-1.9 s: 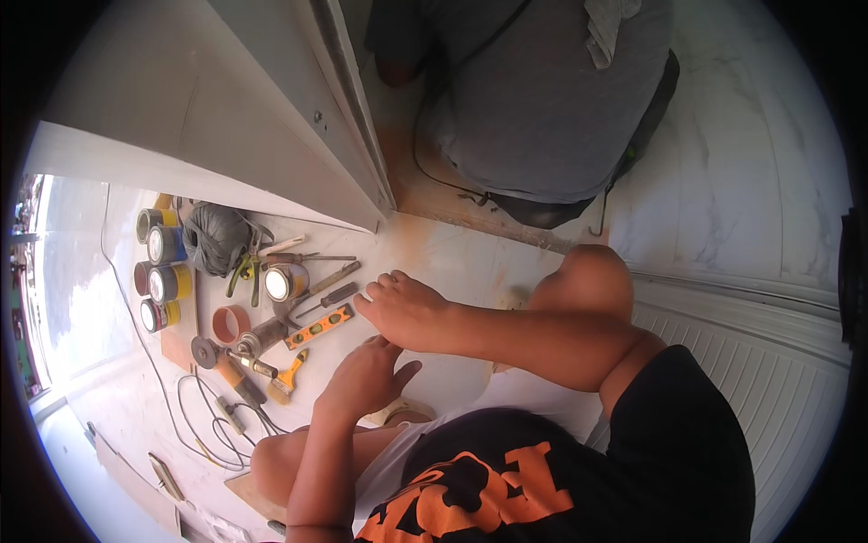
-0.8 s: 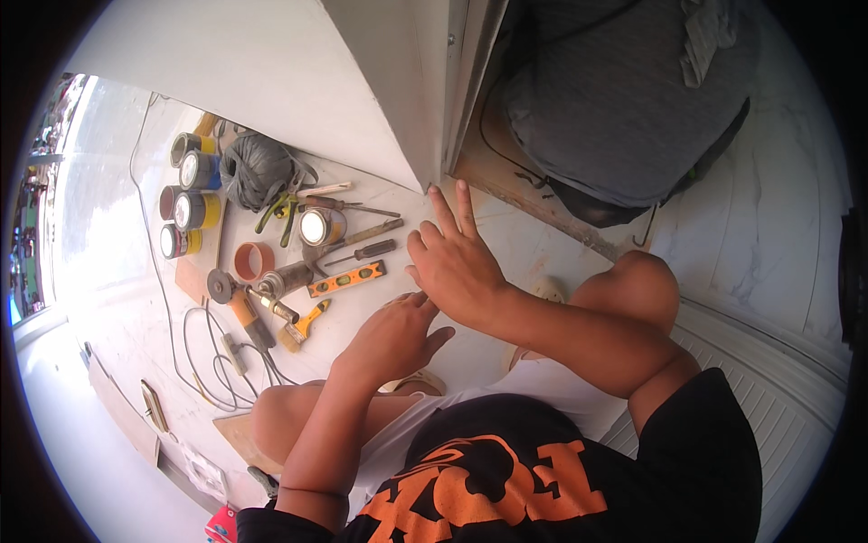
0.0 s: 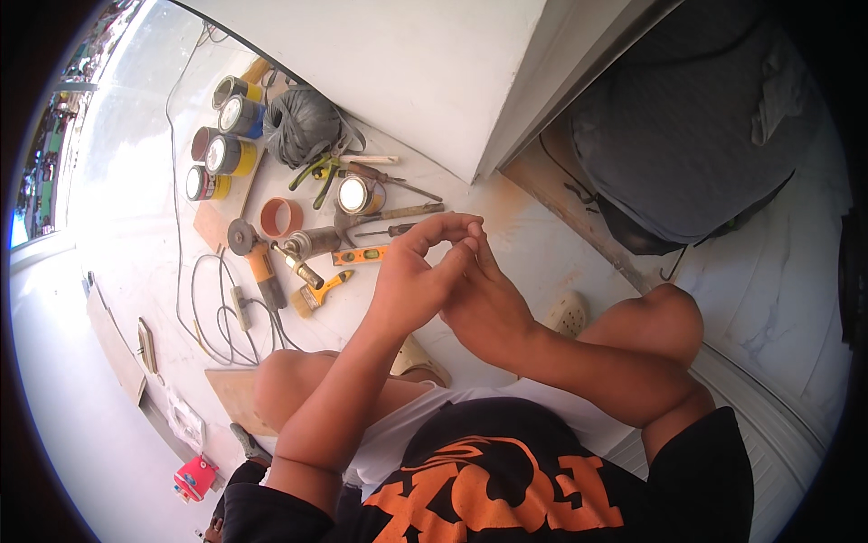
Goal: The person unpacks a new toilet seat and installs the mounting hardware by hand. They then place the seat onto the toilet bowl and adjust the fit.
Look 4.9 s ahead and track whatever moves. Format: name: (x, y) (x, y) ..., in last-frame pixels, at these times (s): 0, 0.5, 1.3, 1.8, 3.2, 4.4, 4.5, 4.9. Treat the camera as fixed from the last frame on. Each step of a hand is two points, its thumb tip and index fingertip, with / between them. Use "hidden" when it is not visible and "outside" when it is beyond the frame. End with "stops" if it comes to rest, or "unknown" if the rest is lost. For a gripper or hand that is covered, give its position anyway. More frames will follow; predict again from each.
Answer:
left hand: (472, 246)/(473, 228) (470, 245)/(473, 230) (494, 201)/(489, 215) (414, 289)/(424, 279) (199, 508)/(212, 508) (124, 472)/(129, 471) (120, 458)/(125, 457) (157, 421)/(162, 420)
right hand: (452, 301)/(444, 267) (460, 301)/(452, 270) (459, 286)/(442, 247) (475, 315)/(447, 300) (146, 403)/(154, 390) (106, 431)/(112, 430) (124, 424)/(129, 421) (171, 405)/(175, 404)

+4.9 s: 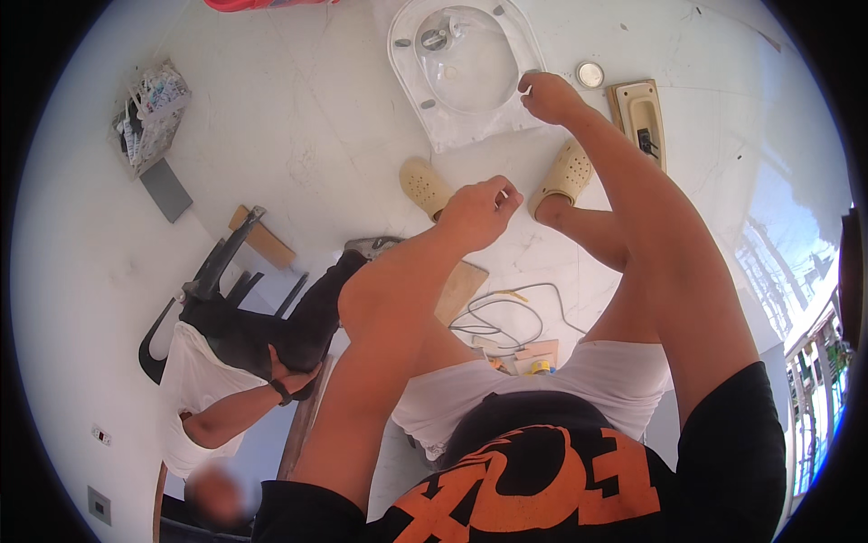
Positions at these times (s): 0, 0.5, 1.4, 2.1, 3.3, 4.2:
clear plastic wrapping film: (488, 133) (488, 133) (479, 142) (491, 133) (511, 133) (511, 150)
left hand: (516, 200)/(506, 198) (442, 107)/(444, 94) (430, 111)/(442, 102) (473, 156)/(484, 142) (481, 119)/(517, 105) (474, 125)/(497, 98)
right hand: (527, 105)/(521, 96) (466, 115)/(463, 96) (494, 157)/(489, 155) (513, 94)/(488, 80) (510, 138)/(519, 140) (522, 159)/(523, 152)

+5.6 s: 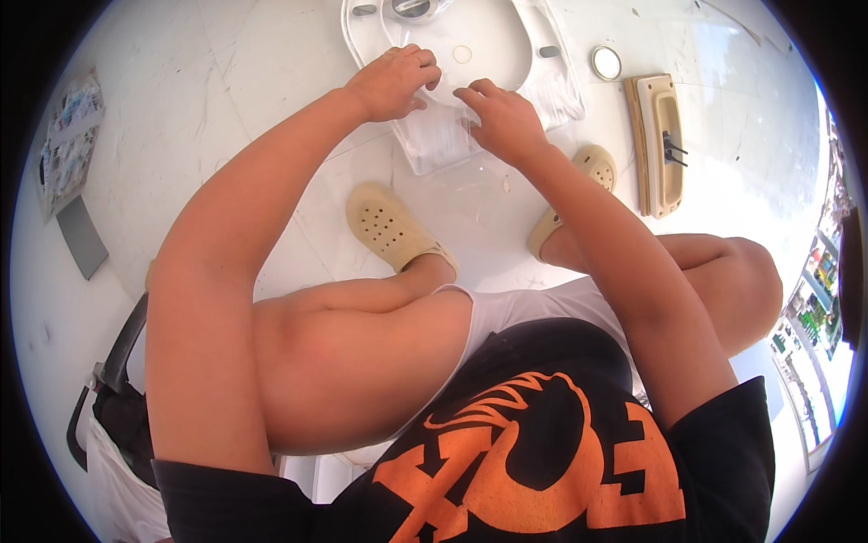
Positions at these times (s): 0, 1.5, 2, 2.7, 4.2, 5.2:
clear plastic wrapping film: (454, 136) (470, 143) (479, 170) (509, 142) (579, 138) (558, 137)
left hand: (416, 106)/(427, 86) (446, 145)/(441, 138) (419, 137)/(423, 131) (476, 139)/(476, 128) (586, 105)/(579, 92) (576, 94)/(566, 83)
right hand: (471, 117)/(465, 101) (460, 156)/(464, 139) (496, 180)/(493, 170) (538, 101)/(555, 83) (575, 145)/(581, 137) (536, 145)/(566, 138)

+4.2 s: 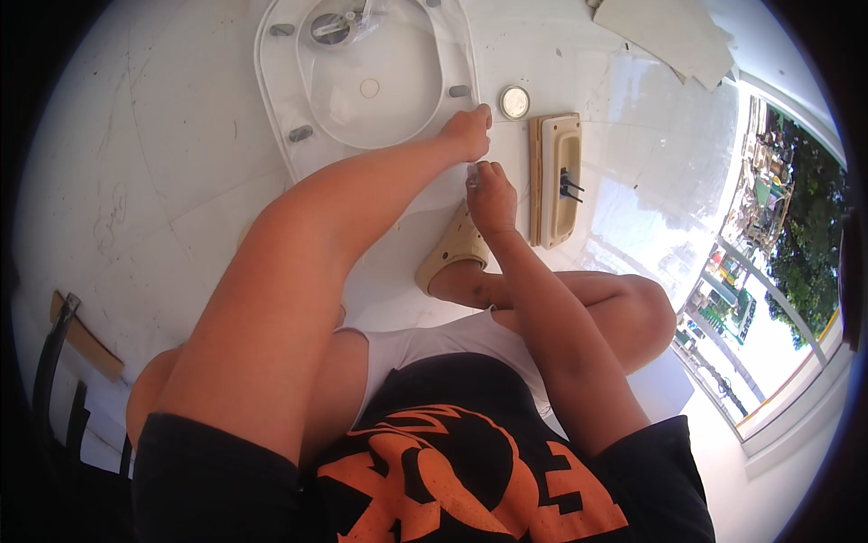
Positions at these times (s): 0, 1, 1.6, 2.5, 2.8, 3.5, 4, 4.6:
clear plastic wrapping film: (475, 174) (454, 174) (433, 174) (400, 206) (401, 220) (370, 204) (520, 156) (403, 192)
left hand: (487, 141)/(481, 128) (478, 132)/(470, 119) (451, 156)/(447, 143) (470, 131)/(453, 127) (404, 133)/(396, 116) (332, 215)/(358, 183) (335, 216)/(359, 183) (343, 208)/(366, 177)
right hand: (470, 182)/(477, 174) (430, 182)/(462, 172) (415, 171)/(421, 182) (419, 207)/(409, 185) (381, 235)/(424, 219) (354, 210)/(375, 203) (513, 143)/(530, 136) (395, 190)/(400, 172)

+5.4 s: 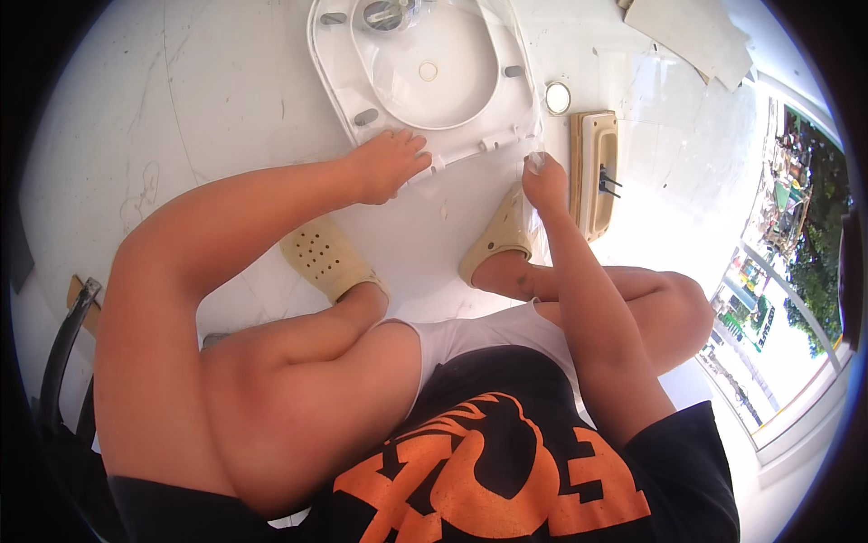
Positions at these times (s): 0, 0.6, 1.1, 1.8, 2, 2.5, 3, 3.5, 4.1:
clear plastic wrapping film: (534, 170) (522, 69) (425, 41) (406, 79) (422, 73) hidden hidden hidden hidden
left hand: (391, 194)/(424, 157) (449, 56)/(487, 117) (448, 50)/(441, 42) outside/(405, 48) (384, 11)/(364, 24) (261, 111)/(248, 37) (245, 125)/(237, 50) (259, 124)/(241, 52) (272, 115)/(251, 45)
right hand: (525, 161)/(531, 160) (617, 34)/(554, 32) (476, 14)/(449, 20) (392, 79)/(403, 71) (426, 72)/(431, 74) outside outside outside outside

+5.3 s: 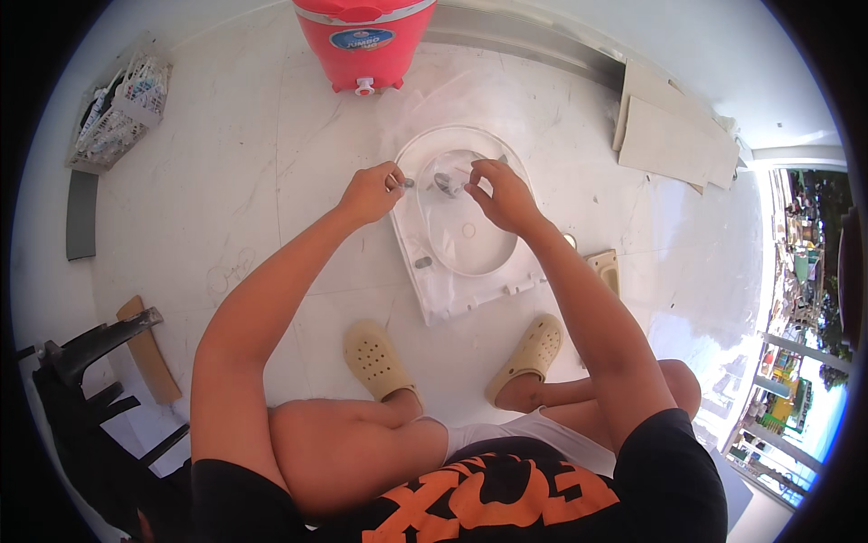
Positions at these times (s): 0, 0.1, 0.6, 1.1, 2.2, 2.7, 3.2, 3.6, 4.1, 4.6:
small clear bag of mounting hardware: (449, 179) (467, 194) (533, 248) (521, 238) (513, 253) (507, 276) (504, 279) (503, 279) (506, 263) (503, 277)
left hand: (408, 186)/(398, 184) (435, 201)/(420, 191) (525, 278)/(522, 226) (517, 262)/(504, 235) (513, 275)/(502, 249) (489, 323)/(502, 273) (485, 310)/(496, 273) (487, 308)/(493, 274) (497, 296)/(496, 262) (509, 296)/(495, 289)
right hand: (467, 184)/(475, 178) (486, 185)/(495, 183) (556, 239)/(559, 223) (566, 210)/(556, 216) (551, 237)/(539, 234) (548, 262)/(534, 254) (543, 269)/(530, 262) (535, 273)/(535, 267) (537, 259)/(550, 245) (526, 284)/(530, 253)

